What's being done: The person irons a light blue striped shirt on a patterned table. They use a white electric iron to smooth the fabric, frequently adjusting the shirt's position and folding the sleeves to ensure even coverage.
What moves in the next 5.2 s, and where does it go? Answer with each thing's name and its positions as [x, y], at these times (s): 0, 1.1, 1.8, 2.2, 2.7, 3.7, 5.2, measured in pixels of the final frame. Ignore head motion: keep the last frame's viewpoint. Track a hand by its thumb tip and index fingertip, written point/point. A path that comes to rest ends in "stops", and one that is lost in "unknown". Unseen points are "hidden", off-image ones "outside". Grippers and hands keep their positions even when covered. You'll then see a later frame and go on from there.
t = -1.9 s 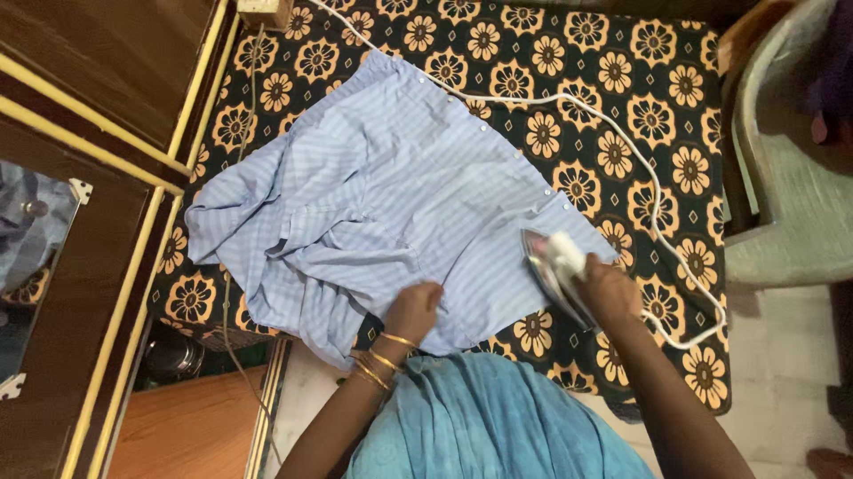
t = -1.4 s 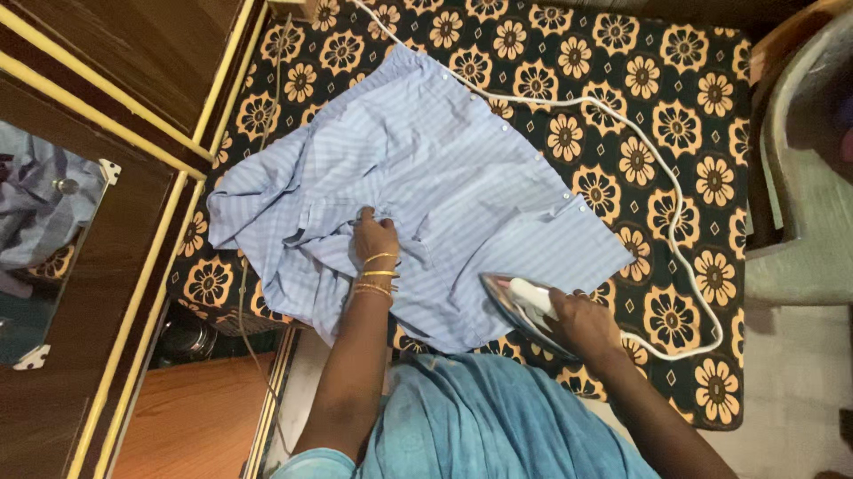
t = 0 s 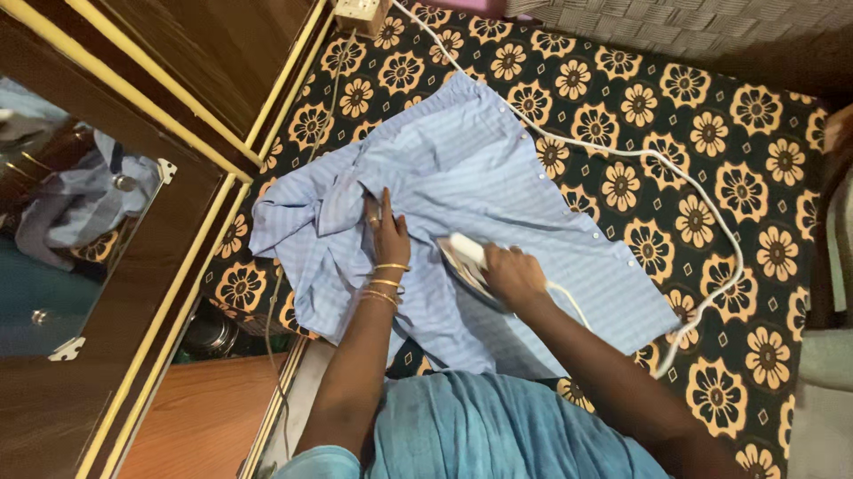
white electric iron: [475, 269] [564, 304] [587, 319] [591, 277] [545, 237] [479, 184] [460, 154]
light blue striped shirt: [446, 233] [448, 224] [456, 222] [446, 228] [438, 225] [431, 212] [427, 213]
left hand: [402, 215]/[384, 188] [446, 191]/[445, 178] [493, 146]/[483, 129] [469, 101]/[465, 102] [393, 108]/[389, 109] [394, 101]/[366, 87] [528, 286]/[528, 285]
right hand: [482, 268]/[493, 256] [580, 315]/[595, 307] [609, 333]/[618, 318] [608, 284]/[624, 277] [566, 245]/[576, 238] [497, 182]/[504, 169] [473, 144]/[482, 132]

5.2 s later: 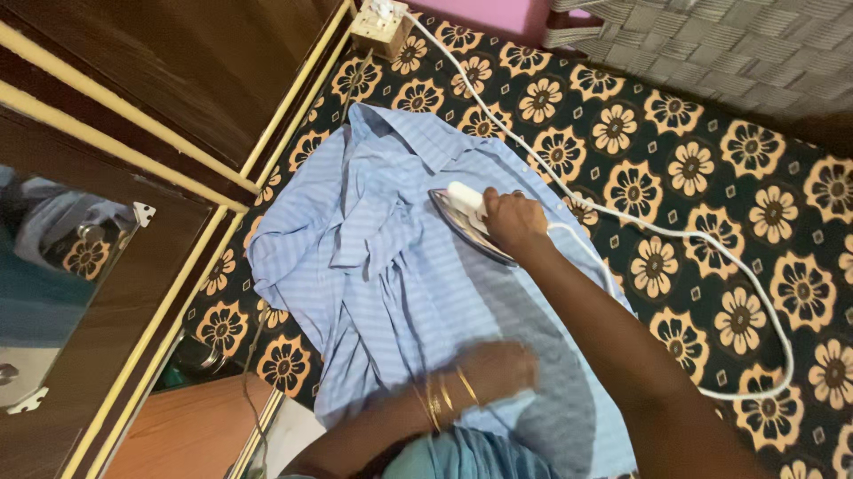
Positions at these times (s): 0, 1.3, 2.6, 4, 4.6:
white electric iron: [471, 221] [452, 324] [569, 317] [526, 412] [619, 383]
left hand: [531, 386]/[531, 383] [514, 475]/[516, 458] [547, 472]/[548, 439] [485, 476]/[486, 468] [492, 478]/[490, 467]
right hand: [486, 213]/[497, 200] [456, 321]/[473, 307] [574, 296]/[596, 297] [532, 413]/[558, 406] [631, 375]/[654, 388]

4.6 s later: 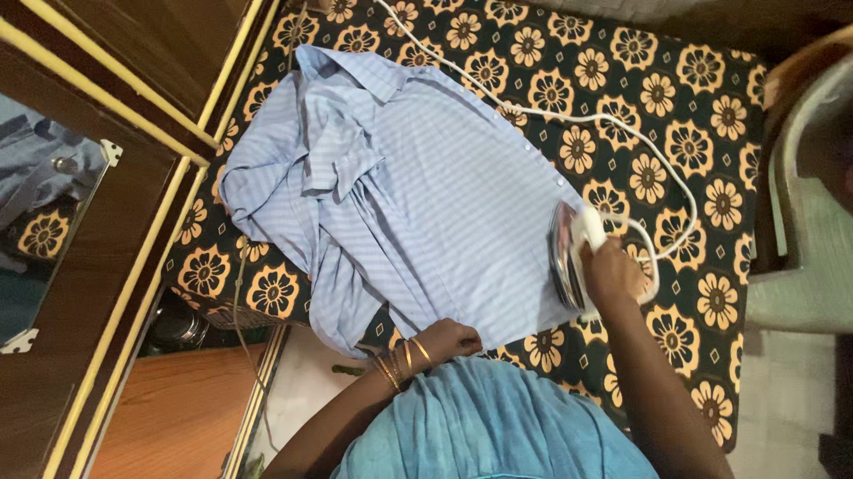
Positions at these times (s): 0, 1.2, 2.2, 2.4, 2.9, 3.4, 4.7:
white electric iron: [577, 254] [427, 181] [449, 137] [435, 212] [457, 192] [466, 142] [476, 185]
left hand: [480, 350]/[478, 347] [372, 218]/[367, 202] [370, 216]/[368, 203] [370, 215]/[367, 201] [373, 217]/[371, 204] stops
right hand: [585, 243]/[605, 252] [424, 172]/[443, 161] [444, 123]/[464, 115] [441, 213]/[452, 192] [465, 186]/[477, 164] [465, 97]/[477, 123] [467, 151]/[484, 165]

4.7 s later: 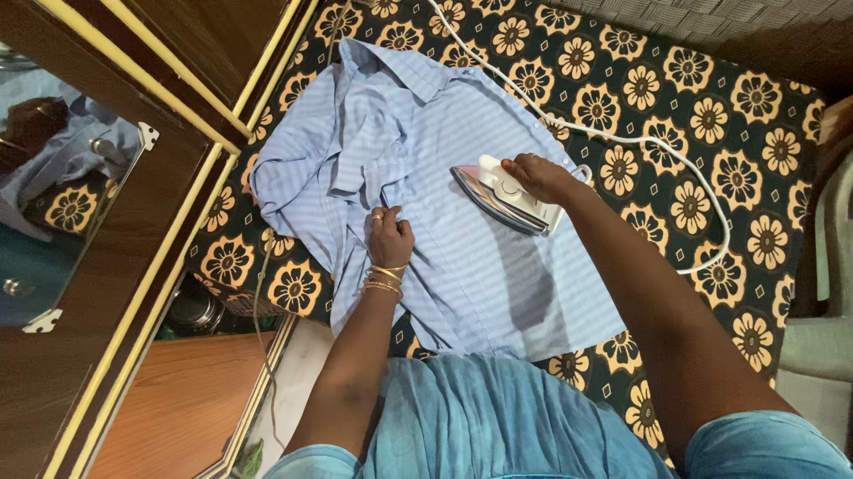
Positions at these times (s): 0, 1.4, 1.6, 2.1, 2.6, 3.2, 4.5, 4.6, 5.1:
white electric iron: [507, 197] [502, 200] [499, 243] [484, 160] [456, 184] [438, 163] [538, 203] [541, 219] [548, 230]
light blue striped shirt: [433, 206] [439, 209] [436, 203] [437, 209] [433, 201] [435, 205] [438, 240] stops
left hand: [398, 221]/[399, 209] [398, 220]/[399, 209] [396, 219]/[397, 207] [396, 223]/[398, 210] [394, 220]/[395, 207] [396, 219]/[397, 207] [395, 145]/[393, 130] [403, 87]/[385, 67] [412, 37]/[380, 6]
right hand: [503, 163]/[517, 177] [500, 179]/[516, 179] [497, 234]/[514, 225] [480, 135]/[501, 138] [447, 167]/[466, 153] [427, 144]/[446, 131] [541, 188]/[563, 190] [545, 208]/[567, 208] [557, 228]/[578, 229]

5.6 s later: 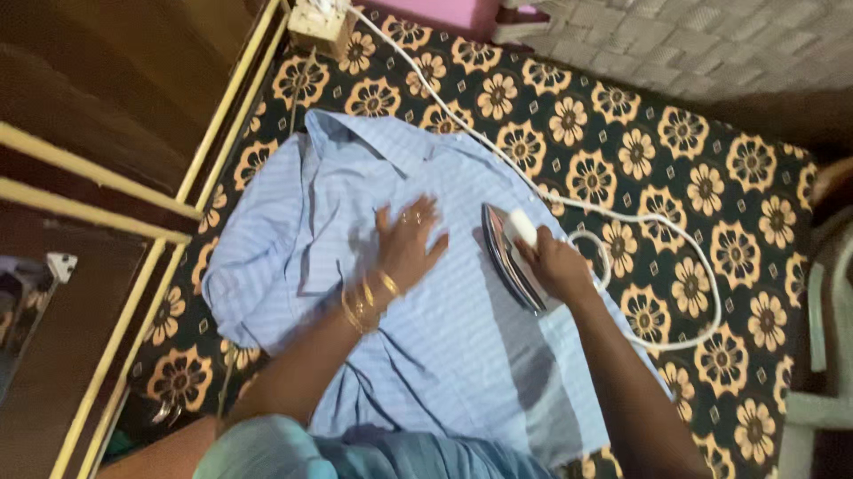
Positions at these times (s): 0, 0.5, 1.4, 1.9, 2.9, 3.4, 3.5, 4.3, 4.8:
white electric iron: [518, 257] [490, 300] [459, 327] [485, 400] [555, 319] [563, 321] stops
light blue striped shirt: [407, 286] [412, 269] [404, 290] [406, 285] [411, 296] [414, 289] stops
left hand: [445, 239]/[438, 216] [469, 426]/[466, 417] [496, 478]/[484, 454] [484, 468]/[484, 459] [508, 467]/[498, 458] [504, 457]/[498, 450] stops
right hand: [519, 245]/[540, 241] [483, 294]/[492, 268] [450, 314]/[474, 298] [477, 380]/[503, 368] [553, 297]/[577, 292] [567, 290]/[576, 301] stops

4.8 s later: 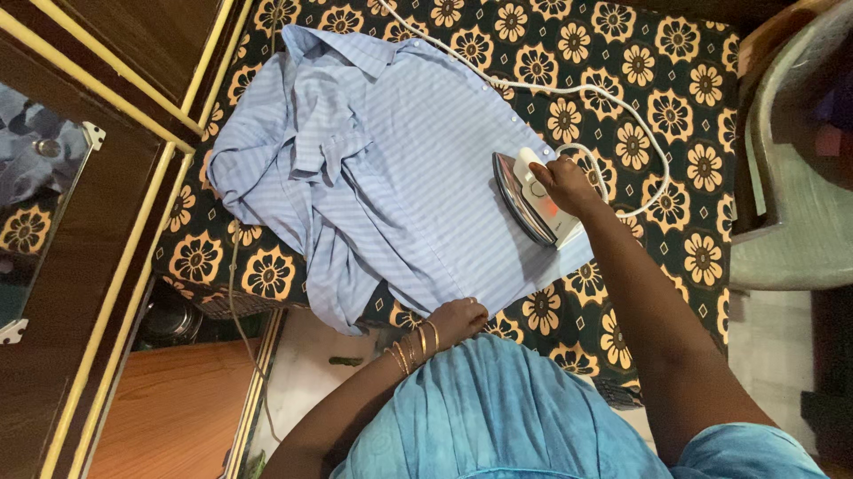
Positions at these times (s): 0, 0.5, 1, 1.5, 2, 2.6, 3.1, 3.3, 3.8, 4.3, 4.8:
white electric iron: [533, 198] [532, 200] [534, 201] [504, 249] [552, 201] [538, 248] [501, 258] [507, 197] [442, 209] [464, 133] [426, 148]
light blue striped shirt: [393, 180] [393, 180] [394, 183] [398, 181] [393, 182] [394, 185] [397, 192] [401, 195] [409, 196] [406, 192] [402, 191]
left hand: [485, 323]/[483, 318] [484, 323]/[481, 321] [483, 323]/[480, 321] [482, 322]/[482, 320] [506, 326]/[519, 304] [500, 293]/[498, 280] [460, 270]/[431, 236] [447, 265]/[420, 235] [443, 270]/[422, 245] stops
right hand: [533, 167]/[550, 185] [529, 172]/[549, 188] [529, 175]/[542, 179] [497, 232]/[509, 219] [552, 177]/[574, 179] [542, 240]/[562, 235] [504, 244]/[518, 235] [504, 181]/[525, 172] [435, 192]/[450, 178] [456, 107]/[474, 100] [417, 131]/[433, 117]

